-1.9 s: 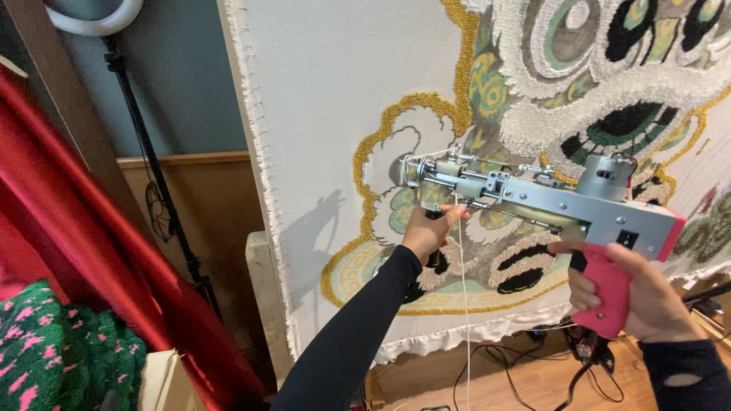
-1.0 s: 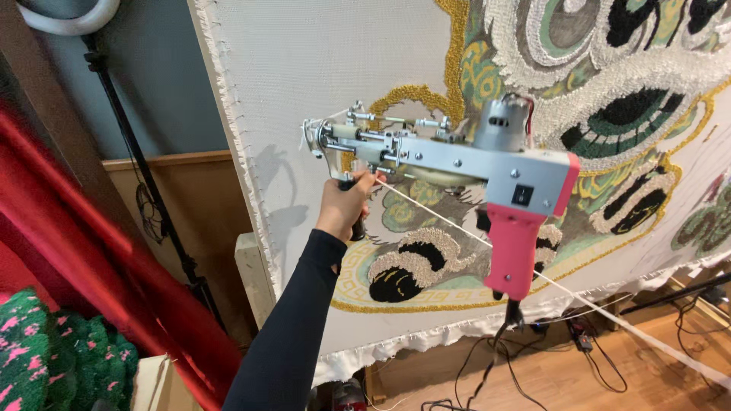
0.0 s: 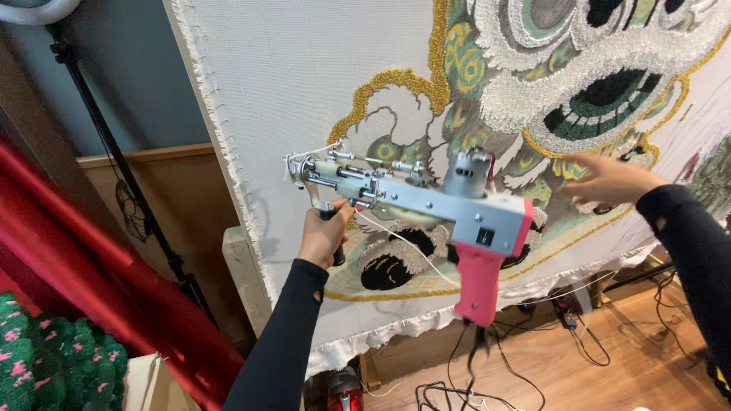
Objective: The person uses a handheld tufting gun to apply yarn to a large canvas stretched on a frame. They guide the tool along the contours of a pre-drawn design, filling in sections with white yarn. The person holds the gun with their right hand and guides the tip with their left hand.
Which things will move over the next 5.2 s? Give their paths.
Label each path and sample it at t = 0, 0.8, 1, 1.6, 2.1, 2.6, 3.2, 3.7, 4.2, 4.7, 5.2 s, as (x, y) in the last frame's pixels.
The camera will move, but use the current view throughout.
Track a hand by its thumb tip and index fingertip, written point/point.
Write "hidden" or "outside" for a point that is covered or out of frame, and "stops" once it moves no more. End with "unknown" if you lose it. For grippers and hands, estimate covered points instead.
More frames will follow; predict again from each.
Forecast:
pink and silver tufting gun: (440, 205) (514, 181) (510, 182) (496, 189) (484, 193) (474, 196) (471, 196) (466, 193) (435, 199) (417, 209) (421, 207)
white yarn strand: (418, 251) (397, 279) (404, 291) (390, 290) (389, 296) (382, 300) (383, 300) (376, 299) (364, 299) stops
left hand: (351, 204)/(355, 205) (414, 210)/(408, 214) (414, 208)/(412, 212) (404, 212)/(407, 217) (401, 217)/(399, 225) (395, 219)/(393, 227) (394, 218)/(390, 224) (390, 216)/(386, 223) (367, 213)/(359, 220) (338, 216)/(327, 218) (341, 210)/(330, 217)
right hand: (561, 193)/(565, 162) (540, 214)/(520, 231) (535, 215)/(520, 230) (520, 223)/(515, 235) (510, 226)/(506, 233) (496, 228)/(491, 234) (491, 227)/(486, 235) (484, 225)/(480, 233) (443, 230)/(443, 242) (418, 247)/(423, 254) (419, 246)/(422, 254)

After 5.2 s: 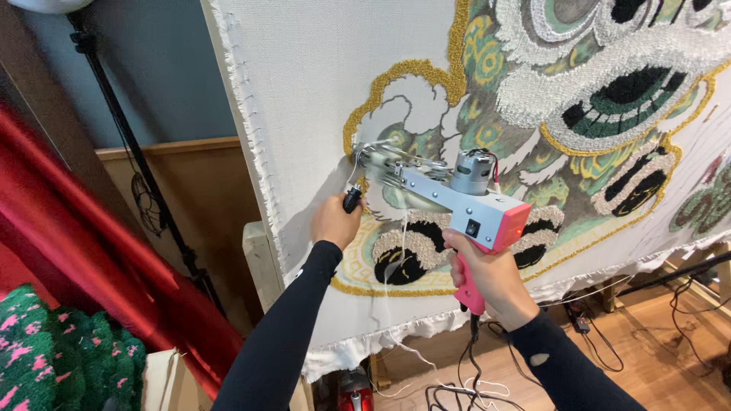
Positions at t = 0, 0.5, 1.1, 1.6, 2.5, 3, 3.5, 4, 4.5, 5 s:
pink and silver tufting gun: (447, 199) (446, 194) (450, 186) (453, 184) (455, 182) (454, 181) (444, 186) (446, 185) stops
white yarn strand: (386, 285) (396, 283) (400, 279) (413, 276) (383, 272) (393, 270) (406, 265) (414, 245) (442, 246) (442, 245)
left hand: (363, 201)/(351, 209) (364, 198)/(353, 206) (367, 191)/(354, 201) (367, 186)/(357, 196) (377, 186)/(371, 199) (376, 183)/(366, 192) (380, 179)/(371, 189) (379, 179)/(373, 186) stops
right hand: (447, 238)/(449, 246) (449, 235)/(450, 244) (450, 227)/(454, 239) (453, 223)/(453, 233) (455, 226)/(453, 234) (454, 226)/(456, 232) (450, 223)/(459, 205) (453, 222)/(463, 207) (456, 221)/(467, 212) (454, 220)/(466, 220)

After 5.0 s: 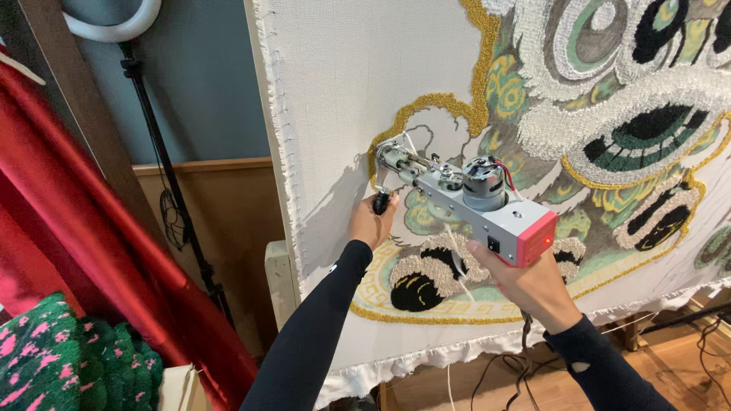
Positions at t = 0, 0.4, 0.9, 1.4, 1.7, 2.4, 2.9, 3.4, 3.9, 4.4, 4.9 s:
pink and silver tufting gun: (467, 211) (490, 203) (550, 206) (570, 220) (557, 226) (531, 238) (519, 239) (516, 239) (514, 238) (480, 232) (465, 235)
white yarn strand: (459, 269) (425, 289) (440, 306) (458, 316) (441, 318) (428, 325) (420, 327) (417, 328) (418, 329) (405, 321) (401, 315)
left hand: (397, 200)/(391, 205) (416, 211)/(410, 208) (452, 227)/(452, 218) (463, 227)/(471, 223) (459, 233)/(449, 237) (441, 248)/(443, 251) (429, 251)/(436, 253) (426, 253)/(432, 257) (427, 251)/(430, 254) (415, 237)/(412, 241) (407, 227)/(404, 234)
right hand: (472, 246)/(484, 245) (498, 246)/(499, 249) (571, 250)/(542, 255) (593, 266)/(556, 268) (581, 272)/(547, 275) (550, 280)/(527, 285) (540, 280)/(515, 288) (535, 280)/(513, 289) (533, 278)/(507, 288) (488, 271)/(479, 277) (464, 272)/(466, 280)

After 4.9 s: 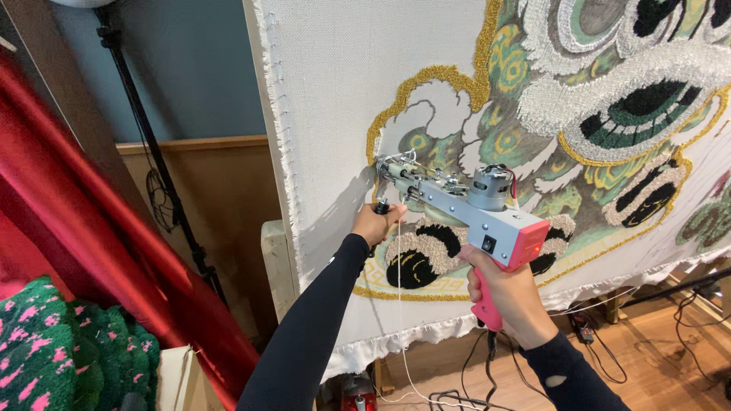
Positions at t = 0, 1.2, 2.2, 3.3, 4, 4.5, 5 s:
pink and silver tufting gun: (465, 215) (466, 205) (473, 193) (461, 203) (484, 197) (563, 186) (555, 211)
white yarn strand: (400, 297) (453, 268) (450, 257) (415, 126) (458, 266) (458, 282) (450, 303)
left hand: (404, 207)/(401, 214) (403, 192)/(398, 201) (406, 179)/(401, 188) (406, 174)/(406, 178) (420, 182)/(421, 177) (459, 194)/(461, 199) (453, 214)/(459, 218)
right hand: (466, 253)/(468, 261) (468, 245)/(468, 251) (475, 235)/(473, 243) (462, 243)/(471, 226) (493, 241)/(492, 229) (587, 233)/(548, 232) (580, 258)/(543, 258)

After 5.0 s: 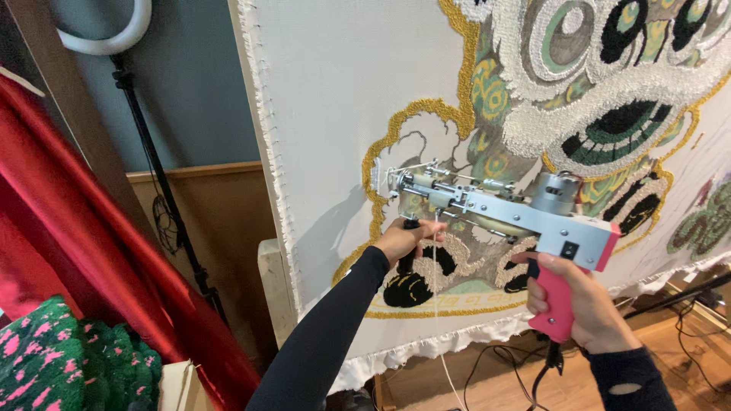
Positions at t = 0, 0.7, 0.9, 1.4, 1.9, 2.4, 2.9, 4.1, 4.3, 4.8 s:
pink and silver tufting gun: (524, 218) (496, 231) (494, 230) (492, 231) (492, 231) (479, 227) (450, 225) (452, 217) (451, 216) (454, 209)
white yarn strand: (435, 306) (423, 313) (421, 314) (420, 314) (422, 313) (418, 311) (413, 298) (428, 232) (428, 234) (436, 246)
left hand: (436, 225)/(443, 228) (421, 245)/(422, 252) (420, 246)/(422, 252) (418, 246)/(420, 253) (422, 244)/(419, 254) (415, 237)/(414, 244) (397, 224)/(393, 232) (397, 207)/(397, 218) stops
right hand: (544, 259)/(515, 261) (514, 268)/(495, 274) (511, 266)/(492, 273) (507, 265)/(489, 273) (507, 266)/(489, 272) (493, 262)/(478, 269) (450, 261)/(451, 263) (453, 252)/(450, 259) (453, 251)/(452, 260) (456, 245)/(452, 253)

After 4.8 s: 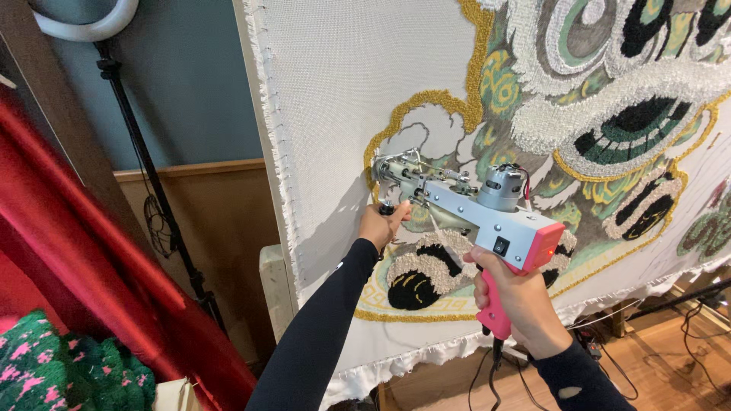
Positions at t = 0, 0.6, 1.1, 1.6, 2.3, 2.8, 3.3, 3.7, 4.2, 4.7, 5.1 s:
pink and silver tufting gun: (471, 213) (473, 209) (472, 207) (473, 207) (476, 200) (479, 200) (501, 198) (563, 203) (593, 207) (556, 207) (550, 205)
white yarn strand: (450, 253) (416, 146) (577, 312) (583, 322) (531, 357) (467, 227) (469, 288) (499, 295) (501, 298) (485, 305) (475, 305)
left hand: (408, 203)/(405, 215) (409, 194)/(407, 206) (408, 192)/(407, 202) (409, 187)/(410, 198) (411, 184)/(408, 192) (411, 181)/(412, 193) (432, 193)/(429, 190) (469, 204)/(462, 210) (483, 206)/(483, 208) (460, 215)/(462, 218) (457, 217)/(456, 225)
right hand: (477, 255)/(472, 263) (478, 249)/(472, 258) (477, 251)/(470, 258) (476, 249)/(470, 255) (481, 243)/(478, 253) (483, 243)/(476, 248) (511, 245)/(496, 241) (587, 256)/(553, 249) (620, 260)/(576, 252) (586, 256)/(547, 255) (577, 250)/(539, 254)

